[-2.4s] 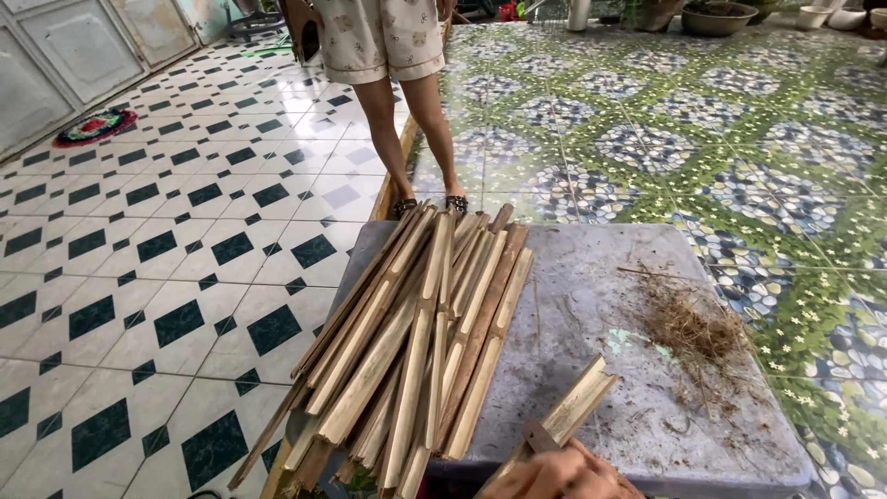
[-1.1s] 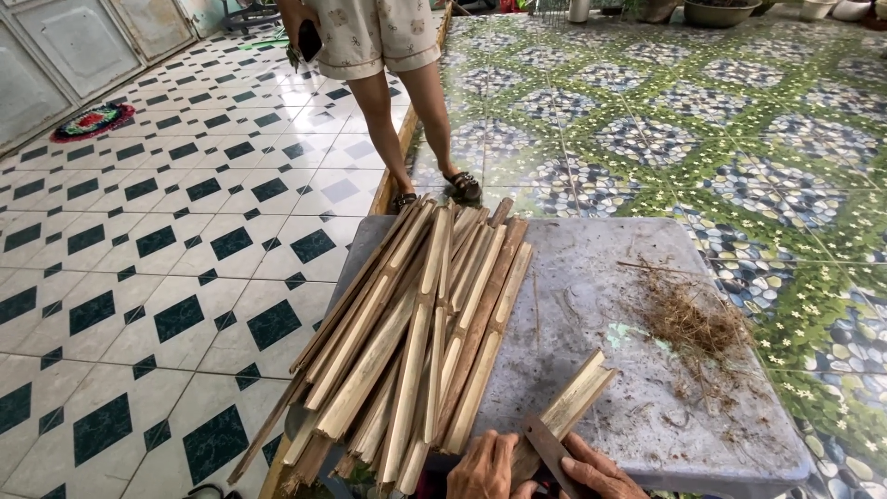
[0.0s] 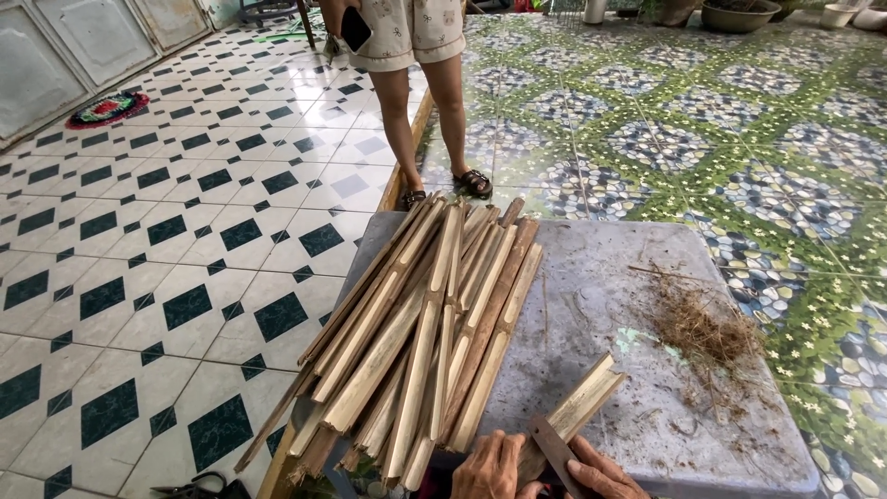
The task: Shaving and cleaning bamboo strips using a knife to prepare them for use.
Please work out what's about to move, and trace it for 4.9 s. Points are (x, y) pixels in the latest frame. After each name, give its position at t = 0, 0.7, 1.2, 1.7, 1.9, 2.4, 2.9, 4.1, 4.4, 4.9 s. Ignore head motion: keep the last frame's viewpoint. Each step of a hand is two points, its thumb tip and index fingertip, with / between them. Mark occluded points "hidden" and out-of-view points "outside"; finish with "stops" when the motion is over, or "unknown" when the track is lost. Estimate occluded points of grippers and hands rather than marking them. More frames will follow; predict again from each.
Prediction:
left hand: (539, 481)/(524, 441) (535, 474)/(522, 441) (533, 474)/(524, 446) (538, 457)/(520, 447) (534, 456)/(519, 449) (522, 449)/(519, 449) (516, 445)/(514, 446) (540, 474)/(522, 442) (538, 472)/(520, 444) (533, 480)/(520, 445)

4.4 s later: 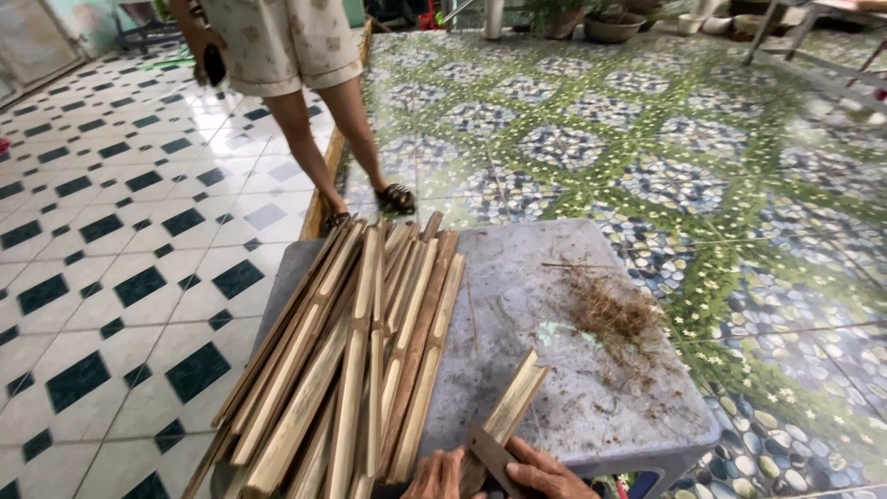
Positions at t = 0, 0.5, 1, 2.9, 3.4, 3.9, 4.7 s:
right hand: (514, 459)/(510, 442) (514, 464)/(510, 440) (523, 488)/(513, 450) (511, 461)/(506, 445) unknown

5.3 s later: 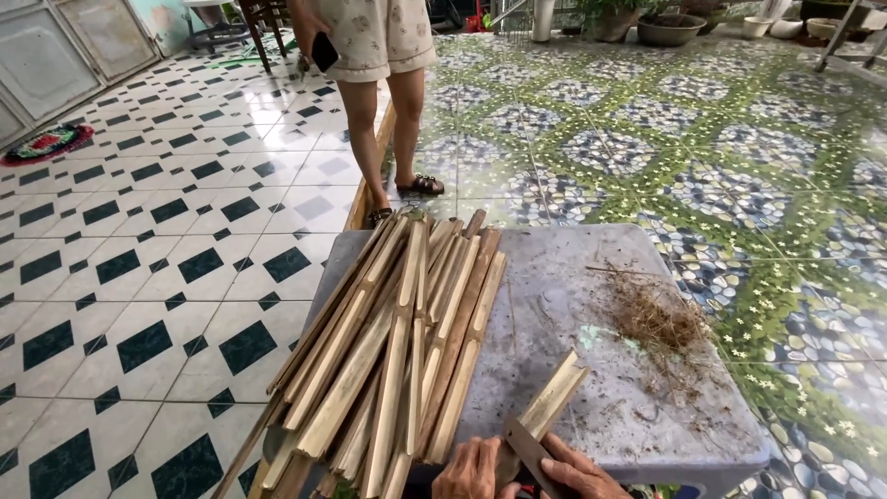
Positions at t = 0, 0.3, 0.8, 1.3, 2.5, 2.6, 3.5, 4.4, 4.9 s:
split bamboo strip: (535, 419) (533, 419) (535, 419) (536, 419) (536, 419) (536, 419) (537, 420) (537, 421) (548, 380)
flat-bladed knife: (531, 453) (529, 453) (532, 453) (532, 453) (533, 455) (533, 456) (536, 456) (538, 461) (554, 438)
left hand: (515, 485)/(501, 446) (512, 481)/(500, 441) (515, 480)/(498, 439) (518, 484)/(500, 440) (518, 482)/(499, 440) (519, 482)/(499, 440) (520, 483)/(500, 438) (517, 489)/(498, 440) (517, 458)/(499, 444)
right hand: (549, 457)/(548, 439) (548, 457)/(546, 437) (548, 457)/(545, 436) (543, 461)/(546, 439) (545, 461)/(546, 438) (546, 461)/(547, 438) (547, 464)/(548, 439) (544, 463)/(539, 439) (554, 435)/(531, 384)

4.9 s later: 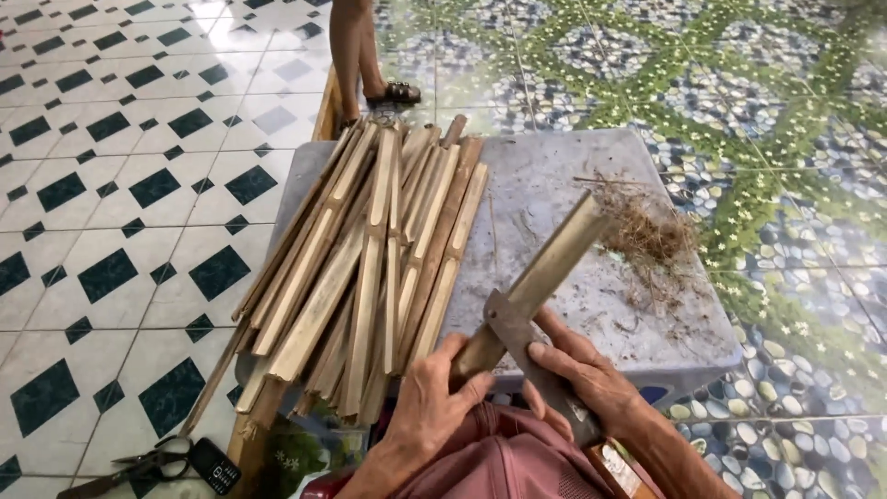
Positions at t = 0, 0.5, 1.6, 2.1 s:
split bamboo strip: (527, 295) (507, 284) (475, 300) (488, 324)
flat-bladed knife: (531, 353) (525, 381) (543, 360) (543, 364)
left hand: (493, 373)/(475, 359) (466, 371)/(445, 335) (440, 393)/(426, 376) (438, 412)/(425, 376)
right hand: (531, 351)/(509, 300) (534, 383)/(512, 332) (535, 366)/(505, 308) (555, 367)/(520, 316)

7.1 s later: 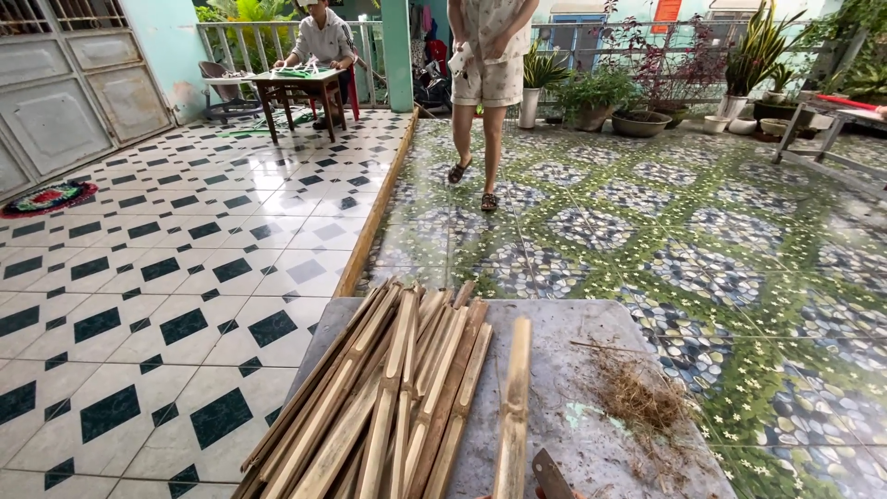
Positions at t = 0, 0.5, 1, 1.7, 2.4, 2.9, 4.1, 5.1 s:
split bamboo strip: hidden hidden (512, 441) (508, 440) (507, 448) (505, 445) (506, 444) (526, 408)
flat-bladed knife: hidden hidden (557, 493) outside outside outside outside (575, 490)

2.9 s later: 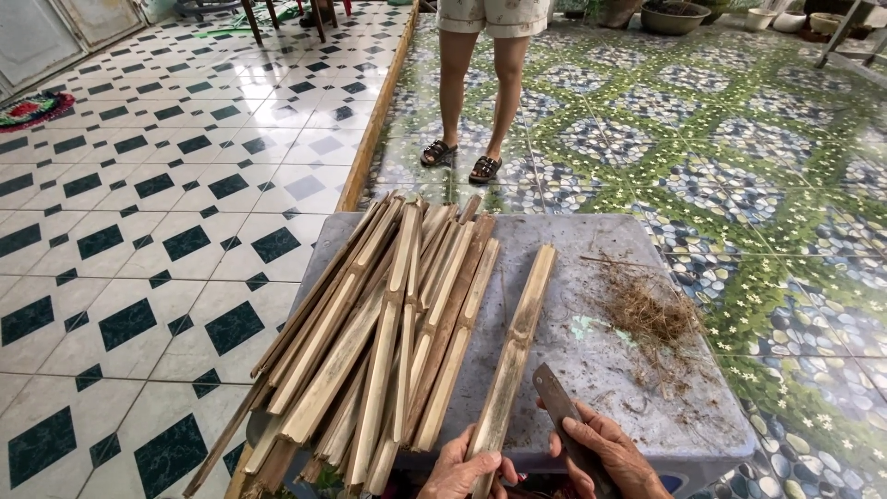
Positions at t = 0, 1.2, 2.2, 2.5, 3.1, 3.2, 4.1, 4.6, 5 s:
split bamboo strip: (510, 362) (511, 360) (534, 328) (592, 359) (606, 383) (603, 380) (424, 334) (187, 337) (189, 308)
flat-bladed knife: (564, 414) (564, 415) (580, 405) (625, 392) (658, 392) (660, 388) (533, 454) (529, 445) (534, 440)
left hand: (501, 449)/(504, 427) (500, 450)/(504, 427) (508, 448)/(509, 445) (508, 470)/(523, 440) (477, 470)/(505, 420) (432, 455)/(492, 400) (391, 324)/(422, 322) (219, 352)/(254, 329) (249, 347)/(288, 340)
right hand: (566, 423)/(543, 400) (565, 424)/(540, 402) (583, 406)/(575, 363) (630, 398)/(622, 343) (660, 389)/(656, 384) (661, 385)/(654, 391) (547, 463)/(526, 433) (533, 455)/(517, 418) (535, 447)/(514, 428)

